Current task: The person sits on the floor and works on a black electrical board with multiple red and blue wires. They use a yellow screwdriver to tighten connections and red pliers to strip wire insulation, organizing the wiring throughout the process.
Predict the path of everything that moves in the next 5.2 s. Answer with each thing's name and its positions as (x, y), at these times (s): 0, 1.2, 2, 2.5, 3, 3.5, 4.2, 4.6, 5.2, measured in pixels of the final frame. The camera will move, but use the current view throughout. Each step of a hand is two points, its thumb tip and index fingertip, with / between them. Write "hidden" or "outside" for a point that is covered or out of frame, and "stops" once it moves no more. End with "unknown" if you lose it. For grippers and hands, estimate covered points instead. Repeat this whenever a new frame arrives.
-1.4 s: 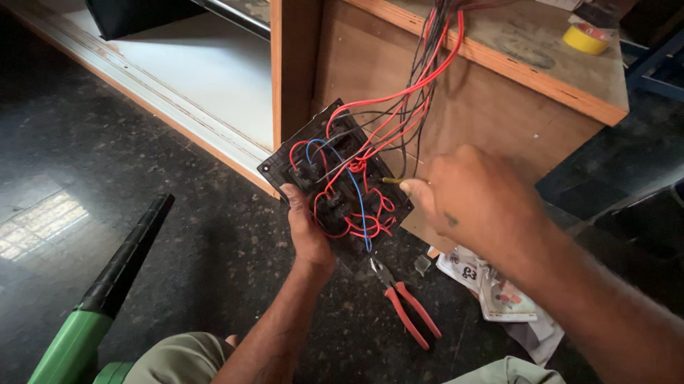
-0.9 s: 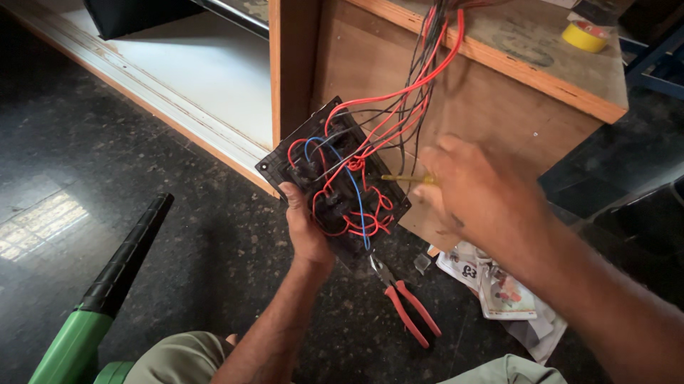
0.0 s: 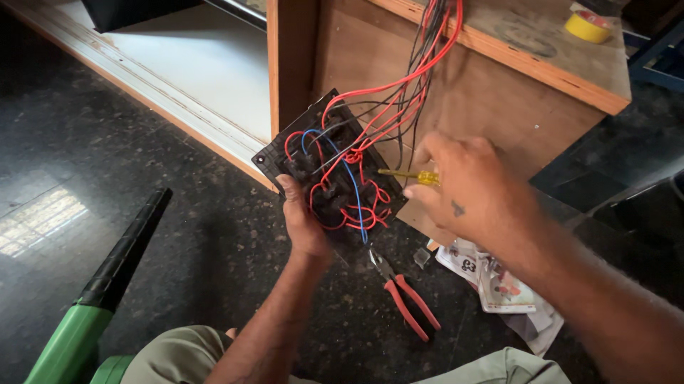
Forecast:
yellow screwdriver: (414, 176) (395, 174) (393, 174) (400, 175) (422, 180) (422, 183) (408, 182) stops
left hand: (281, 178)/(323, 159) (281, 171)/(316, 160) (273, 174)/(302, 145) (270, 174)/(296, 145) (277, 173)/(302, 146) (280, 177)/(314, 154) (280, 175)/(312, 152) (287, 178)/(325, 170) (280, 184)/(312, 158)
right hand: (409, 187)/(430, 175) (406, 179)/(431, 183) (428, 181)/(428, 171) (425, 193)/(424, 174) (427, 197)/(430, 173) (425, 200)/(431, 189) (437, 204)/(437, 180) (423, 192)/(456, 198) (416, 191)/(441, 193)

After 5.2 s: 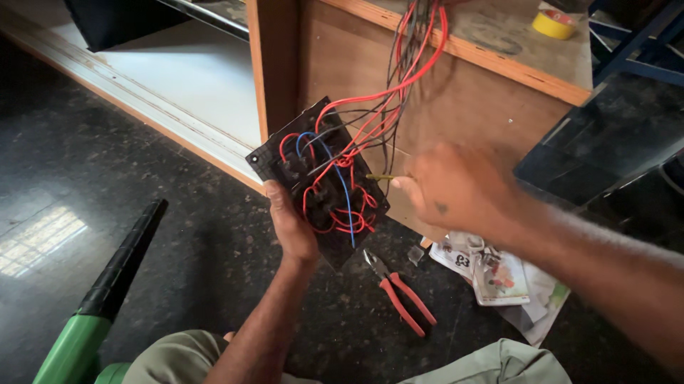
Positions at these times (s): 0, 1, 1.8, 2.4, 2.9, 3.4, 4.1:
black electrical board with wires: (320, 181) (335, 191) (352, 186) (363, 190) stops
yellow screwdriver: (389, 178) (400, 163) (418, 246) (420, 239) (414, 229) (413, 226) (409, 227)
left hand: (267, 186)/(299, 159) (272, 190)/(306, 165) (293, 192)/(335, 186) (337, 218)/(345, 231) stops
right hand: (399, 186)/(424, 186) (401, 177)/(418, 170) (400, 260)/(405, 260) (405, 255)/(405, 248) (398, 240)/(397, 241) (400, 236)/(394, 231) (397, 236)/(390, 239)

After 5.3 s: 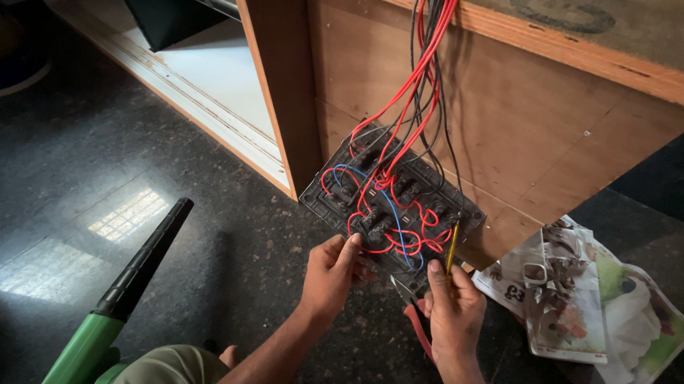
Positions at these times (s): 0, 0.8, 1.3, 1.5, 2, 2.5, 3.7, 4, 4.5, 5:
left hand: (356, 236)/(367, 254) (355, 243)/(362, 255) (353, 258)/(370, 246) (352, 256)/(367, 251) (354, 258)/(371, 249) (363, 243)/(369, 252) (356, 258)/(370, 249) (352, 249)/(363, 252) (338, 228)/(366, 246) (339, 225)/(361, 250)

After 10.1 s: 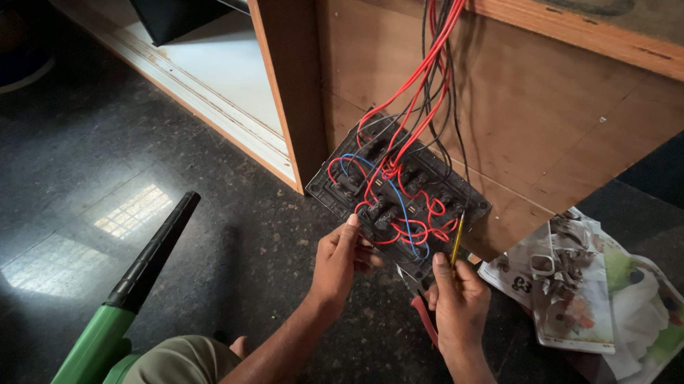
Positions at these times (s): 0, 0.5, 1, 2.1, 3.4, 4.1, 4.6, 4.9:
yellow screwdriver: (456, 243) (456, 244) (456, 244) (456, 244) (460, 250) (457, 256) (449, 257) (452, 249)
right hand: (439, 258)/(430, 271) (438, 258)/(429, 272) (438, 258)/(429, 271) (438, 256)/(428, 271) (441, 261)/(432, 274) (460, 266)/(464, 257) stops

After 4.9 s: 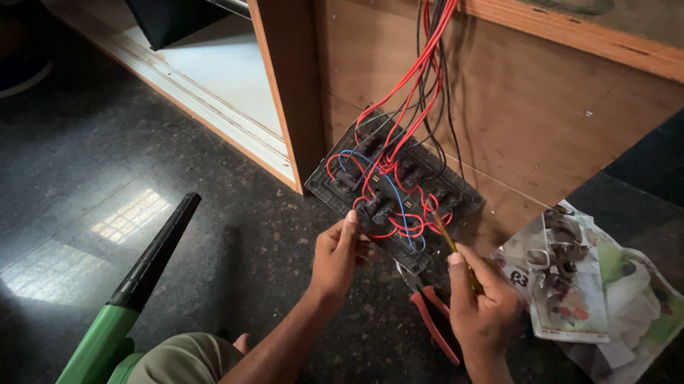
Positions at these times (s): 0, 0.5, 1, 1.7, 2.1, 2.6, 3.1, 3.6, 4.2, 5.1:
yellow screwdriver: (450, 242) (442, 241) (436, 239) (464, 237) (462, 233) (459, 235) (453, 238) (452, 239) stops
right hand: (457, 257)/(462, 246) (449, 260)/(453, 248) (442, 258)/(446, 246) (469, 258)/(466, 247) (469, 255)/(463, 250) (464, 256)/(463, 246) (458, 258)/(455, 252) stops

